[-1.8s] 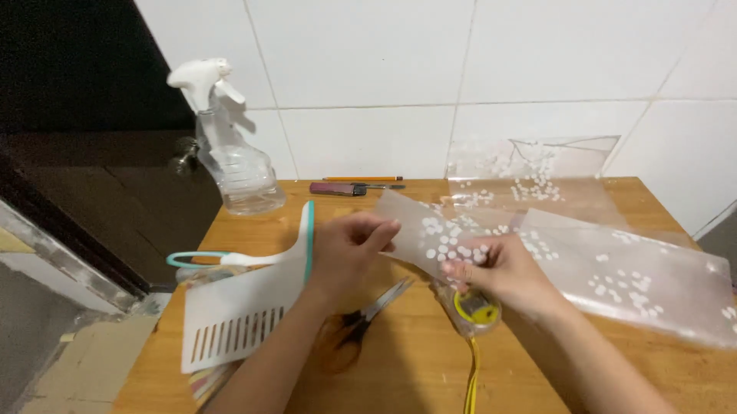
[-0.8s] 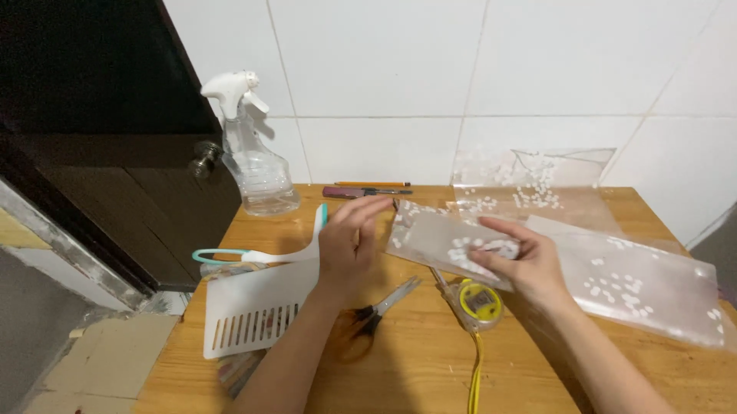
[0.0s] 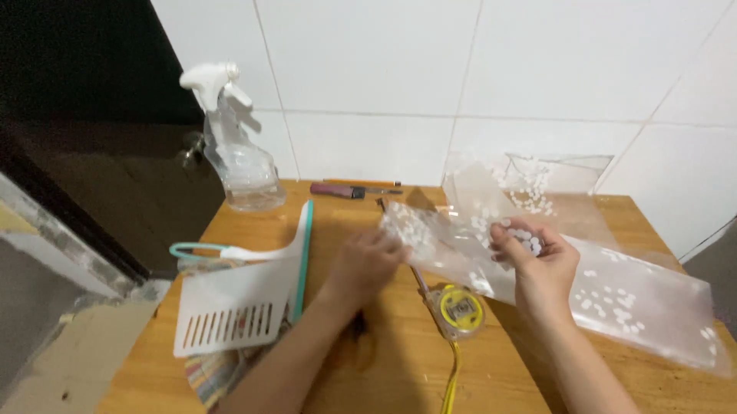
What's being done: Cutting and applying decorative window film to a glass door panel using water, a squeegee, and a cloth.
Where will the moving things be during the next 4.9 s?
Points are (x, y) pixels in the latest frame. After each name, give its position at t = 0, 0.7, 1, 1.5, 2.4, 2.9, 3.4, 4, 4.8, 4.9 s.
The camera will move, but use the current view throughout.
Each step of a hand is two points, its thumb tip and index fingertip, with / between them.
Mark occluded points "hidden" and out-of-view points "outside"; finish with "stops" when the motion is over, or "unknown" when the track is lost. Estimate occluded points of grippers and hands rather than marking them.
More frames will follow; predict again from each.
small floral window film piece: (489, 213) (455, 230) (517, 211) (533, 210) (495, 226) (464, 225) (467, 243) (446, 256) (454, 263) (452, 262)
large floral window film sheet: (570, 276) (524, 246) (467, 227) (447, 229) stops
left hand: (391, 272)/(397, 256) (395, 243)/(405, 236) (358, 212)/(359, 213) (372, 246)/(392, 214) (340, 290)/(346, 294) unknown
right hand: (492, 228)/(505, 222) (464, 244)/(470, 235) (515, 228)/(523, 224) (528, 227)/(543, 220) (507, 247)/(515, 239) (474, 243)/(480, 233) (487, 264)/(476, 256) (468, 262)/(475, 240) (476, 271)/(524, 212) (487, 264)/(531, 209)

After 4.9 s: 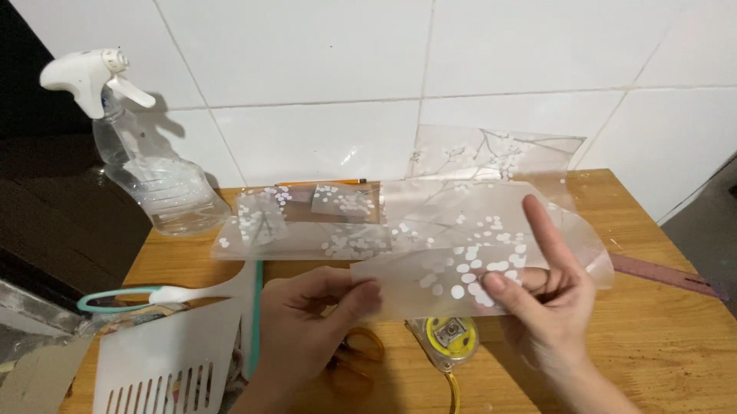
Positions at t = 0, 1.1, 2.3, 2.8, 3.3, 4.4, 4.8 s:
small floral window film piece: (443, 282) (473, 281) (467, 293) (490, 244) (507, 231) (522, 237) (517, 240)
orange-handled scissors: (343, 359) (343, 359) (343, 359) (343, 359) (338, 314) (390, 302) (389, 302)
left hand: (374, 290)/(372, 288) (453, 377)/(442, 366) (426, 327)/(427, 342) (381, 345)/(355, 344) (324, 345)/(324, 336) (373, 335)/(397, 286) (375, 329)/(397, 285)
right hand: (487, 280)/(530, 203) (467, 299)/(478, 299) (471, 313)/(483, 316) (469, 266)/(485, 279) (475, 256)/(483, 257) (484, 259)/(488, 252) (481, 262)/(487, 258)

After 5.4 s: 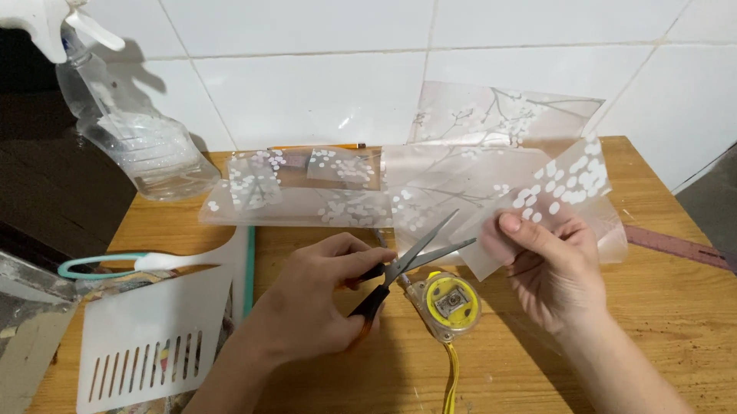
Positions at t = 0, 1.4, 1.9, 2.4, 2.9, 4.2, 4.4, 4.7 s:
small floral window film piece: (532, 205) (532, 215) (526, 217) (517, 221) (508, 224) (493, 224) stops
left hand: (371, 314)/(398, 254) (367, 298)/(398, 264) (360, 296)/(398, 265) (365, 296)/(395, 259) (372, 293)/(398, 259) (379, 290)/(398, 254) stops
right hand: (507, 226)/(509, 217) (493, 237)/(499, 228) (488, 237)/(492, 228) (481, 242)/(482, 231) (471, 247)/(475, 224) (479, 235)/(491, 243) (474, 237)/(479, 240) (475, 238)/(482, 242)

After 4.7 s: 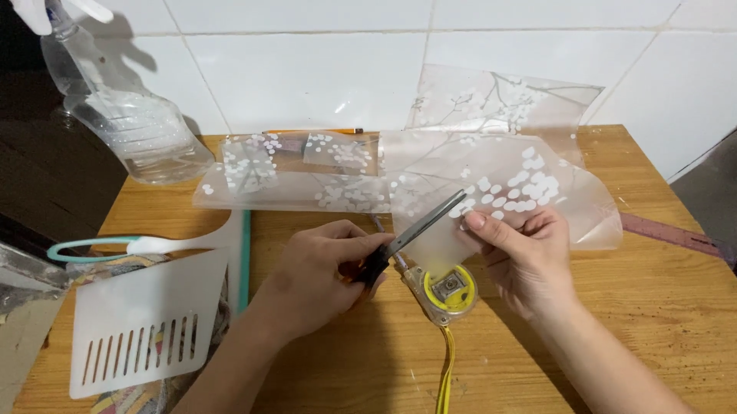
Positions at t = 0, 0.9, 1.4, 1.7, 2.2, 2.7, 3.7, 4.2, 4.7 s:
small floral window film piece: (486, 207) (470, 218) (464, 221) (462, 220) (459, 225) (455, 226) (446, 232) stops
right hand: (471, 221)/(478, 225) (455, 230)/(459, 230) (444, 240)/(451, 223) (474, 219)/(487, 197) (464, 221)/(475, 202) (460, 222)/(473, 198) (453, 227)/(466, 196) (452, 227)/(464, 194) (446, 230)/(458, 196)

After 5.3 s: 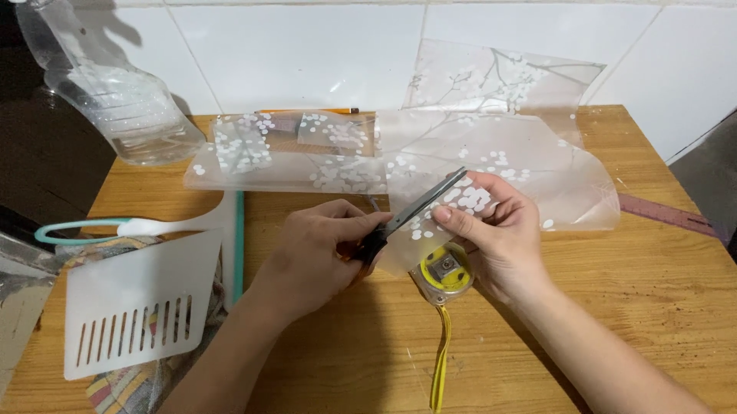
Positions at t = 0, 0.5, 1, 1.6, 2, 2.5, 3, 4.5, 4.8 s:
small floral window film piece: (438, 219) (438, 216) (471, 191) (460, 197) (453, 199) (470, 192) (469, 192) (470, 242) (498, 222)
orange-handled scissors: (385, 230) (382, 228) (321, 189) (353, 174) (307, 166) (291, 157) (323, 179) (354, 198) (388, 229)
left hand: (363, 253)/(392, 215) (379, 249)/(394, 210) (363, 204)/(351, 172) (409, 196)/(392, 172) (376, 183)/(347, 163) (354, 167)/(333, 154) (386, 198)/(361, 177) (409, 230)/(398, 185) (403, 257)/(418, 221)
right hand: (440, 214)/(454, 181) (440, 214)/(453, 178) (501, 170)/(508, 168) (487, 193)/(485, 194) (470, 213)/(466, 211) (489, 198)/(487, 206) (489, 206)/(483, 208) (463, 226)/(463, 217) (496, 200)/(504, 196)

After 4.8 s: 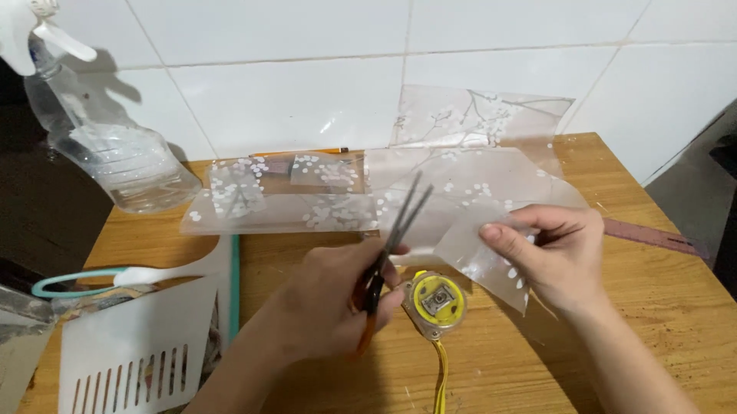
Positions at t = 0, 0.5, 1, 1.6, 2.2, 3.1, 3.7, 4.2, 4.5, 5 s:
small floral window film piece: (486, 253) (496, 246) (489, 250) (488, 248) (488, 247) (480, 246) (476, 248) (468, 252) (468, 251) (458, 255)
orange-handled scissors: (380, 267) (390, 274) (391, 280) (388, 288) (387, 287) (386, 283) (386, 283) (387, 280) (388, 278) (388, 273)
left hand: (396, 294)/(408, 258) (394, 301)/(406, 284) (392, 314)/(391, 298) (388, 311)/(401, 290) (388, 304)/(404, 283) (393, 298)/(399, 283) (385, 300)/(411, 274) (385, 298)/(417, 259) (384, 302)/(415, 256) (378, 300)/(408, 245)
right hand: (482, 232)/(490, 227) (494, 226)/(506, 222) (484, 234)/(496, 224) (488, 231)/(502, 225) (488, 232)/(502, 222) (481, 232)/(493, 224) (475, 239)/(484, 227) (465, 245)/(472, 233) (466, 243)/(475, 232) (454, 252)/(461, 237)

